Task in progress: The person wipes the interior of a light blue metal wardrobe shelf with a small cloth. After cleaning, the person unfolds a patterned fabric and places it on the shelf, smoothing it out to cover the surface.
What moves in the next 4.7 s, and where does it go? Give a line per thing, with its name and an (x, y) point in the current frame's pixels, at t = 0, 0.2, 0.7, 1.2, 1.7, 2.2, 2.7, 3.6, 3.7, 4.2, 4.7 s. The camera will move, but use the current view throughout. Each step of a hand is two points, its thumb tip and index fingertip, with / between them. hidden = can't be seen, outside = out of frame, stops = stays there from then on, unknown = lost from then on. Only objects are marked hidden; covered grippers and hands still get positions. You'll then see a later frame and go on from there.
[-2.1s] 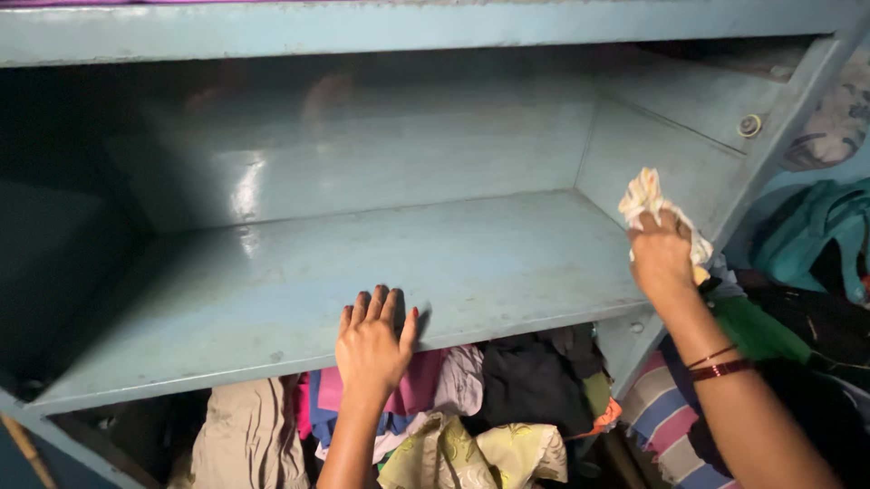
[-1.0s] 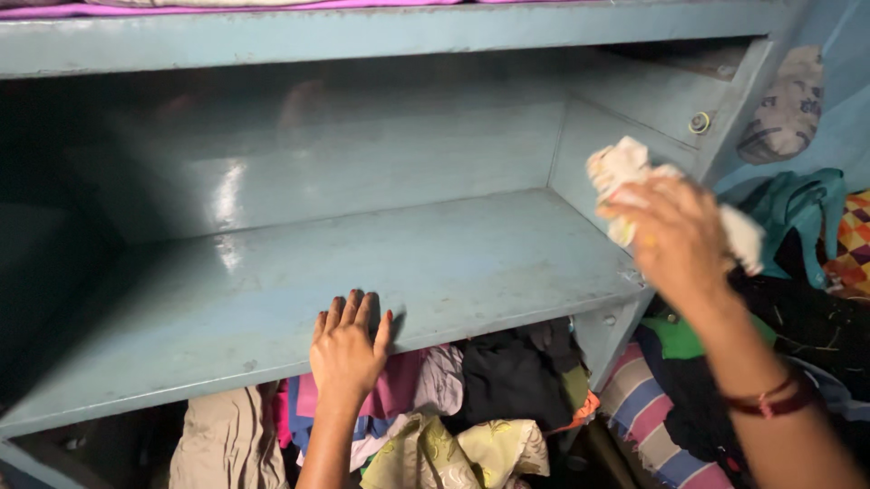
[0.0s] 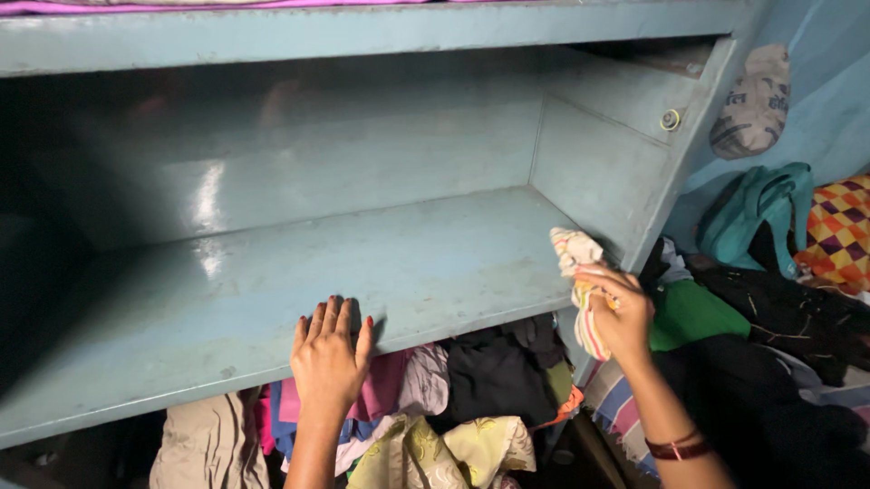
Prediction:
small cream striped cleaning cloth: (585, 278) (518, 342) (569, 223) (505, 256) (468, 297) (538, 203) (525, 195) (390, 279) (387, 298) (461, 226) (497, 239)
left hand: (367, 321)/(344, 299) (367, 321)/(345, 300) (367, 321)/(344, 300) (368, 318)/(347, 297) (365, 318)/(344, 298) (360, 315)/(343, 296) (360, 317)/(342, 297) (367, 318)/(315, 282) (366, 319)/(313, 282) (365, 316)/(335, 301) (361, 316)/(337, 300)
right hand: (597, 296)/(582, 277) (546, 347)/(525, 338) (572, 228)/(565, 203) (511, 266)/(494, 248) (505, 289)/(469, 276) (532, 220)/(532, 190) (518, 200)/(520, 174) (420, 291)/(376, 282) (422, 308)/(377, 304) (488, 237)/(471, 215) (500, 253)/(486, 233)

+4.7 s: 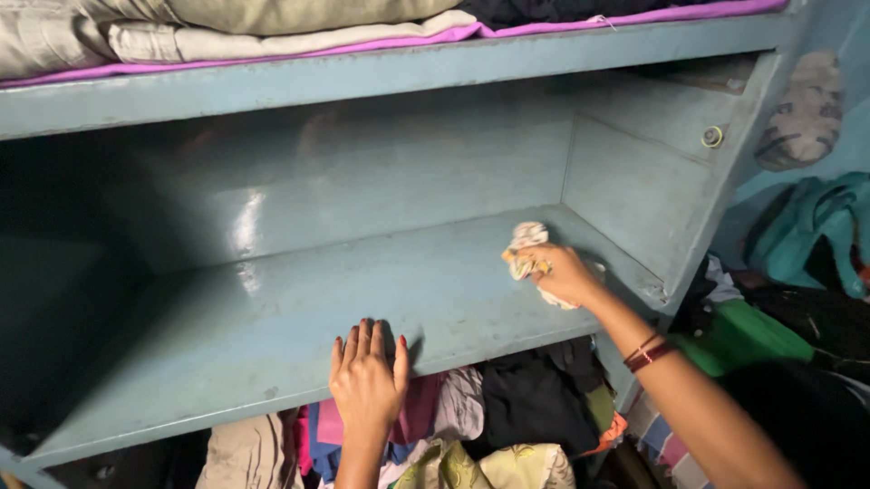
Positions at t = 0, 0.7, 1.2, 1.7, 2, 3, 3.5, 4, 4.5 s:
small cream striped cleaning cloth: (530, 258) (464, 303) (488, 232) (384, 264) (375, 302) (397, 304) (465, 230) (325, 275) (324, 329)
left hand: (398, 338)/(374, 322) (397, 339)/(373, 322) (392, 340)/(372, 322) (390, 340)/(356, 307) (404, 341)/(347, 306) (306, 380)/(297, 355) (298, 380)/(293, 349) (297, 382)/(287, 347) (297, 379)/(283, 346)
right hand: (534, 272)/(520, 252) (503, 290)/(477, 283) (471, 253)/(467, 228) (400, 281)/(372, 266) (409, 317)/(375, 312) (441, 292)/(425, 287) (442, 259)/(434, 241) (352, 309)/(319, 304) (378, 356)/(338, 354)

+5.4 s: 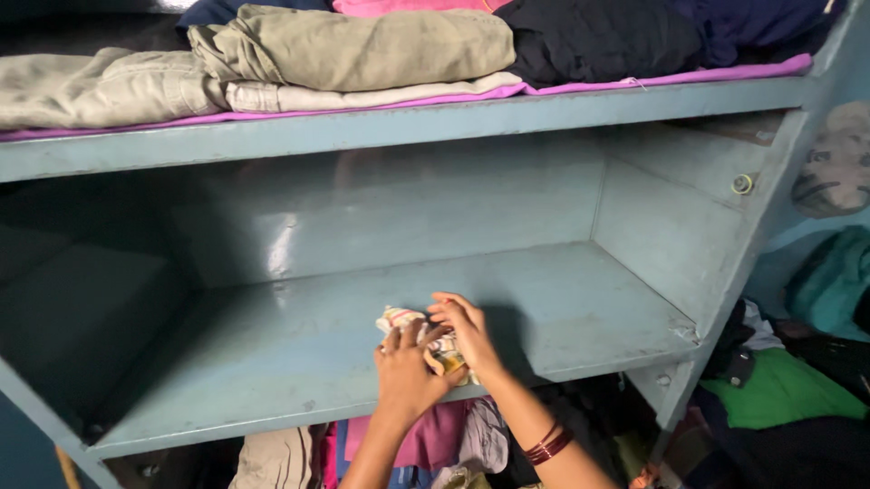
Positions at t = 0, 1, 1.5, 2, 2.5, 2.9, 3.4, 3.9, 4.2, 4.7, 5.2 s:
small cream striped cleaning cloth: (426, 342) (273, 343) (442, 325) (302, 380) (276, 376) (504, 372) (370, 403) (224, 413) (320, 407) (492, 397) (544, 371)
left hand: (463, 372)/(441, 325) (287, 360)/(268, 335) (457, 344)/(439, 319) (315, 414)/(283, 373) (288, 407)/(259, 380) (518, 420)/(511, 369) (381, 443)/(381, 403) (258, 439)/(228, 409) (348, 440)/(316, 396) (516, 424)/(462, 364) (450, 419)/(433, 377)
right hand: (448, 302)/(435, 298) (502, 331)/(508, 306) (507, 330)/(508, 307) (510, 329)/(511, 307) (509, 328)/(509, 307) (511, 329)/(509, 307) (511, 331)/(511, 308) (509, 329)/(512, 309) (497, 330)/(506, 307) (481, 438)/(478, 358) (559, 390)/(552, 358)

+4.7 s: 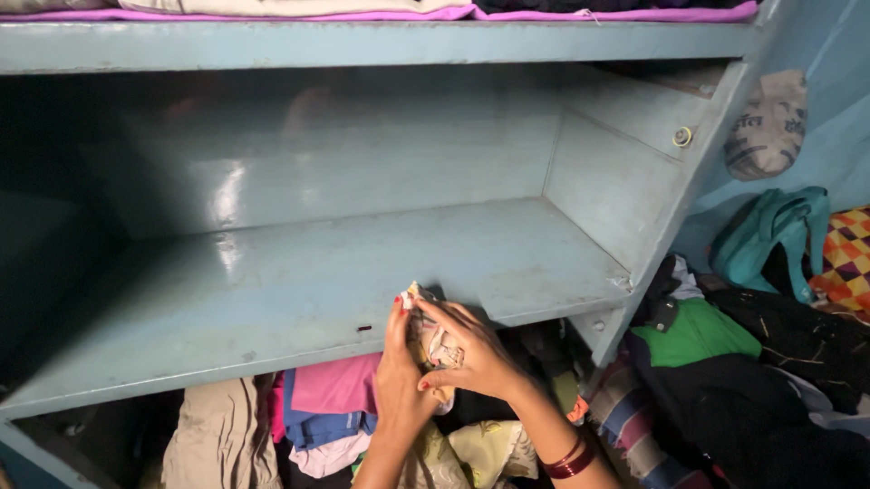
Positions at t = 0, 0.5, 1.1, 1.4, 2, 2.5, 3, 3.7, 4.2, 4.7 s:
small cream striped cleaning cloth: (432, 342) (486, 318) (530, 305) (395, 331) (535, 307) (560, 300) (396, 337) (480, 304) (324, 357) (418, 264)
left hand: (456, 368)/(403, 310) (391, 365)/(373, 324) (388, 364)/(371, 325) (386, 365)/(370, 326) (370, 363)/(371, 327) (381, 367)/(370, 324) (371, 376)/(369, 324) (319, 397)/(305, 341) (309, 409)/(286, 349) (302, 403)/(283, 342)
right hand: (420, 381)/(421, 304) (499, 335)/(494, 305) (546, 319)/(545, 289) (410, 350)/(392, 319) (556, 324)/(546, 293) (575, 318)/(574, 288) (419, 352)/(397, 330) (496, 311)/(491, 273) (342, 347)/(322, 323) (415, 255)/(420, 229)

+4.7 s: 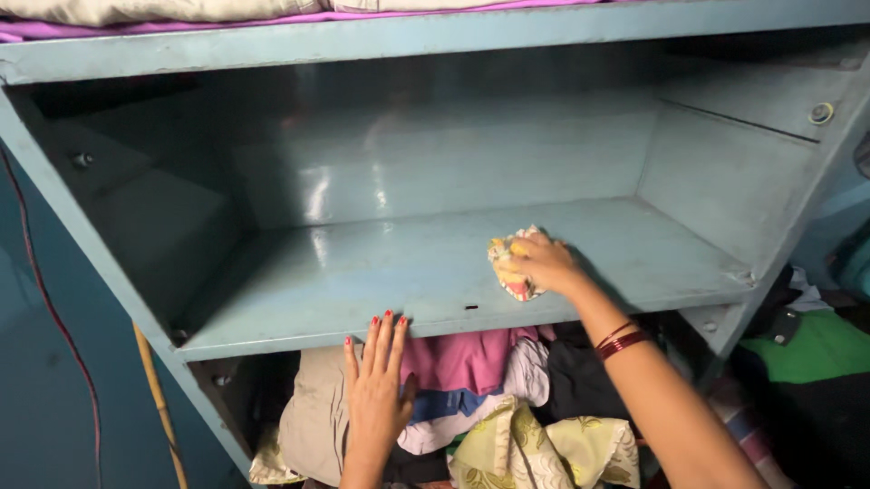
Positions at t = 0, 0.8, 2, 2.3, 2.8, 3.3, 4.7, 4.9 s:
small cream striped cleaning cloth: (514, 261) (447, 291) (441, 253) (489, 228) (360, 264) (368, 322) (381, 296) (386, 310)
left hand: (411, 380)/(399, 319) (395, 376)/(383, 314) (368, 365)/(350, 316) (372, 365)/(343, 316) (377, 361)/(346, 314) (370, 364)/(323, 322) stops
right hand: (512, 251)/(516, 227) (470, 297)/(443, 267) (457, 241)/(447, 230) (466, 250)/(468, 226) (388, 285)/(358, 275) (422, 332)/(392, 337) (384, 313)/(370, 301) (405, 326)/(389, 316)

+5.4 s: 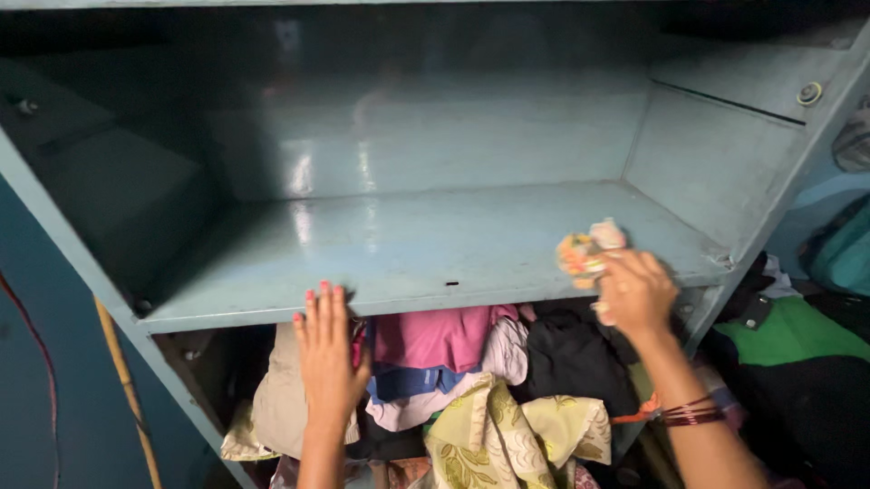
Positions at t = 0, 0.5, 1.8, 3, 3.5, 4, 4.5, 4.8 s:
small cream striped cleaning cloth: (590, 257) (590, 260) (666, 256) (556, 275) (687, 262) (662, 268) (764, 214) (735, 251)
left hand: (361, 341)/(333, 287) (425, 355)/(415, 296) (422, 352)/(405, 299) (422, 359)/(404, 301) stops
right hand: (609, 274)/(603, 258) (590, 268)/(593, 256) (682, 266)/(682, 251) (575, 287)/(567, 272) (700, 276)/(699, 257) (670, 284)/(661, 260) (744, 243)/(740, 221) (724, 276)/(708, 254)

